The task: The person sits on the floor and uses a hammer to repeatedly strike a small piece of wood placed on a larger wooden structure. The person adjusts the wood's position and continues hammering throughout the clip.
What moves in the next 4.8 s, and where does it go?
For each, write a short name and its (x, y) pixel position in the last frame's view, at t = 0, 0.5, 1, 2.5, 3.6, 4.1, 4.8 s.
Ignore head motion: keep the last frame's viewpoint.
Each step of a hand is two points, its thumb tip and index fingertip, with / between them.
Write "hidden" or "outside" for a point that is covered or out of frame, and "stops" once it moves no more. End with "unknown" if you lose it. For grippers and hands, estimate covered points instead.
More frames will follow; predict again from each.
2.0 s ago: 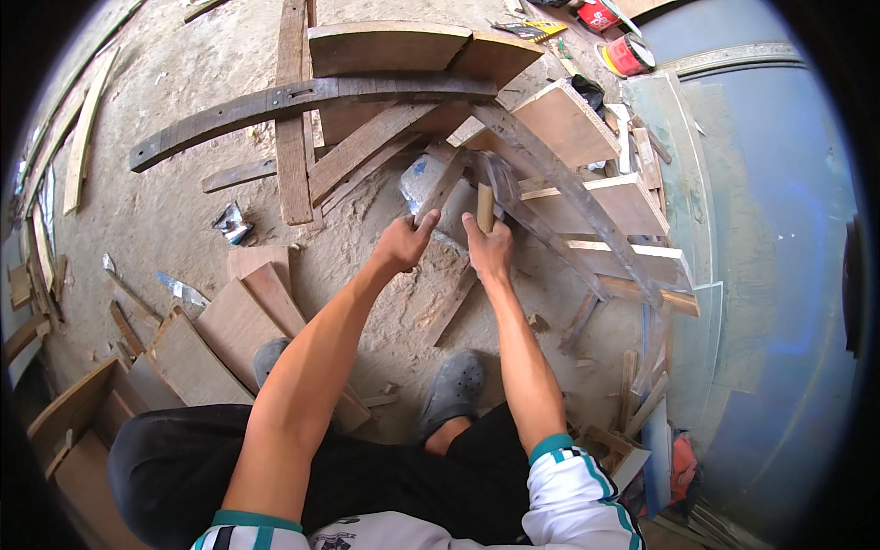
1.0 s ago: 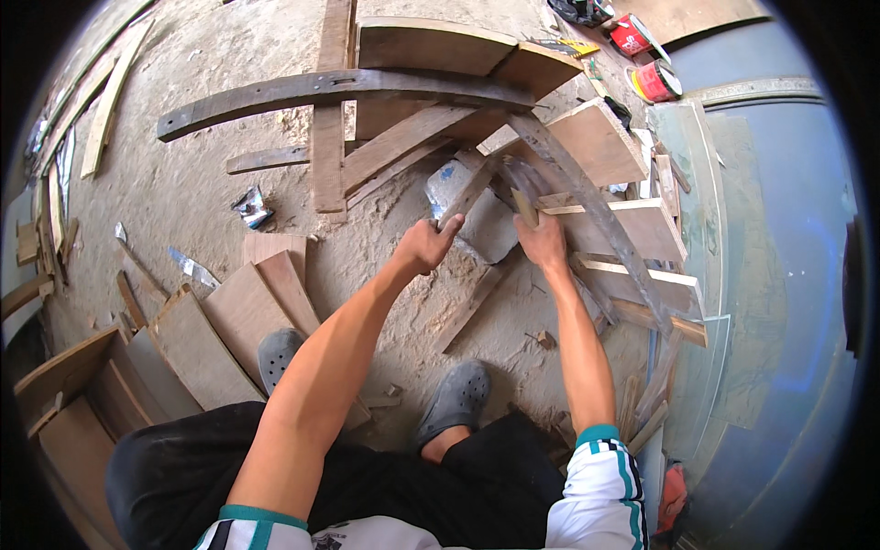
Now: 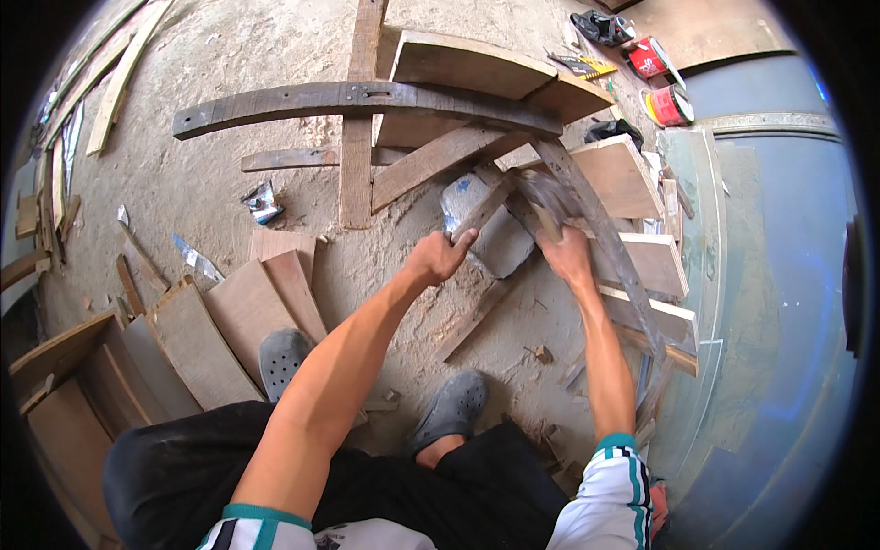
claw hammer with wooden handle: (546, 216) (572, 220) (552, 233) (561, 291) (695, 232) (679, 244) (672, 257)
left hand: (478, 232)/(447, 260) (484, 233)/(454, 265) (478, 234)/(449, 264) (465, 202)/(447, 220) (462, 197)/(443, 230) (477, 216)/(458, 237) (469, 220)/(454, 249)
right hand: (546, 230)/(549, 223) (551, 239)/(563, 227) (537, 246)/(544, 251) (555, 299)/(563, 294) (674, 249)/(677, 244) (660, 260)/(671, 250) (655, 274)/(668, 258)

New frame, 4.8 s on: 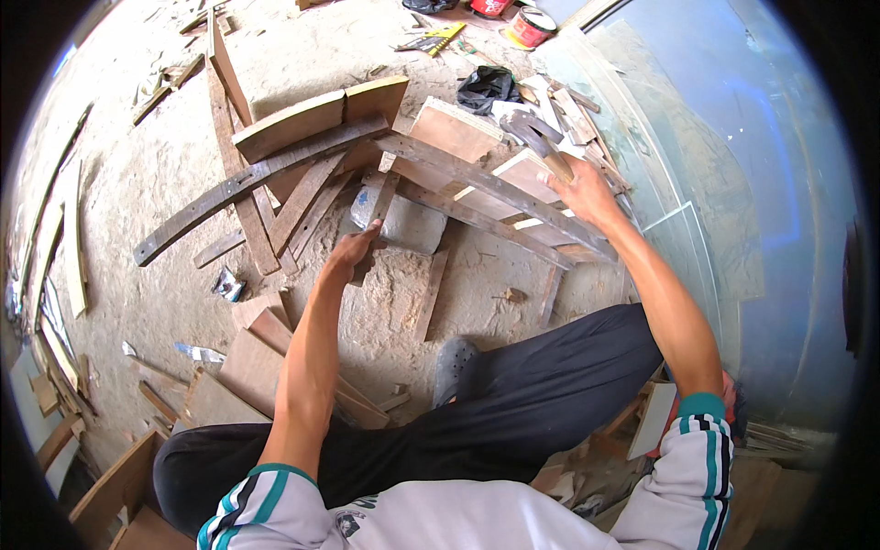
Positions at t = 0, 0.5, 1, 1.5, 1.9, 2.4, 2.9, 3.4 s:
claw hammer with wooden handle: (551, 155) (576, 160) (430, 228) (432, 198) (426, 195) (438, 224) (421, 293) (402, 310)
left hand: (378, 220)/(383, 249) (379, 224)/(380, 253) (377, 230)/(382, 254) (379, 228)/(377, 261) (378, 228)/(380, 263) (377, 228)/(379, 257) (369, 217)/(376, 240) (358, 218)/(365, 241)
right hand: (542, 178)/(551, 157) (542, 177)/(555, 181) (422, 240)/(437, 247) (423, 209)/(441, 214) (430, 208)/(444, 208) (437, 237)/(446, 234) (434, 302)/(443, 292) (406, 322)/(411, 309)

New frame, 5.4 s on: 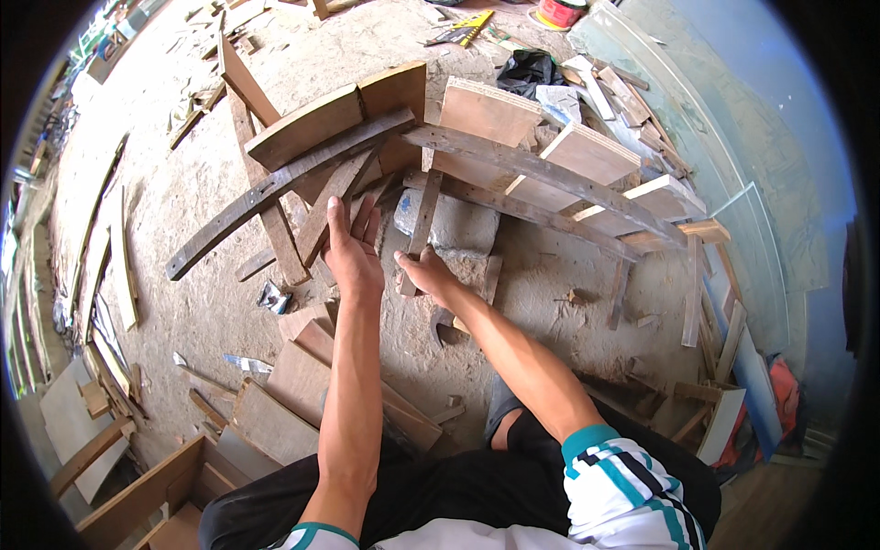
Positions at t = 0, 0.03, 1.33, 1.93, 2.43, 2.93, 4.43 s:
left hand: (333, 203)/(342, 197) (334, 203)/(342, 197) (329, 204)/(341, 195) (332, 202)/(342, 195) (331, 204)/(345, 196) (334, 202)/(348, 196) (302, 282)/(305, 259)
right hand: (396, 251)/(407, 257) (396, 251)/(407, 258) (402, 255)/(401, 266) (396, 254)/(404, 271) (402, 251)/(406, 261) (406, 246)/(413, 251) (412, 230)/(433, 225)

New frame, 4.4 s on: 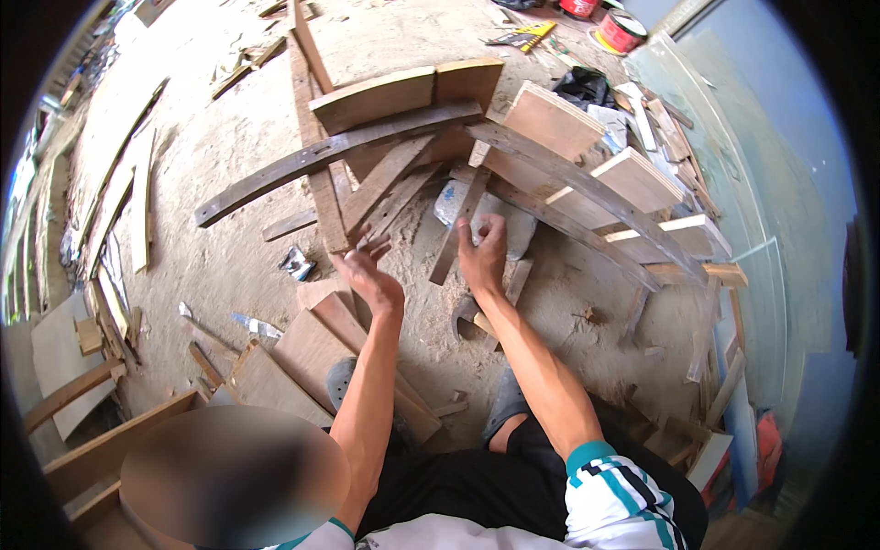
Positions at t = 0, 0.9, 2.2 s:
claw hammer with wooden handle: (478, 320) (496, 330) (415, 275)
left hand: (342, 251)/(345, 229) (305, 168)/(383, 180) (330, 172)/(355, 169)
right hand: (456, 222)/(476, 221) (489, 310)/(515, 310) (413, 268)/(405, 284)

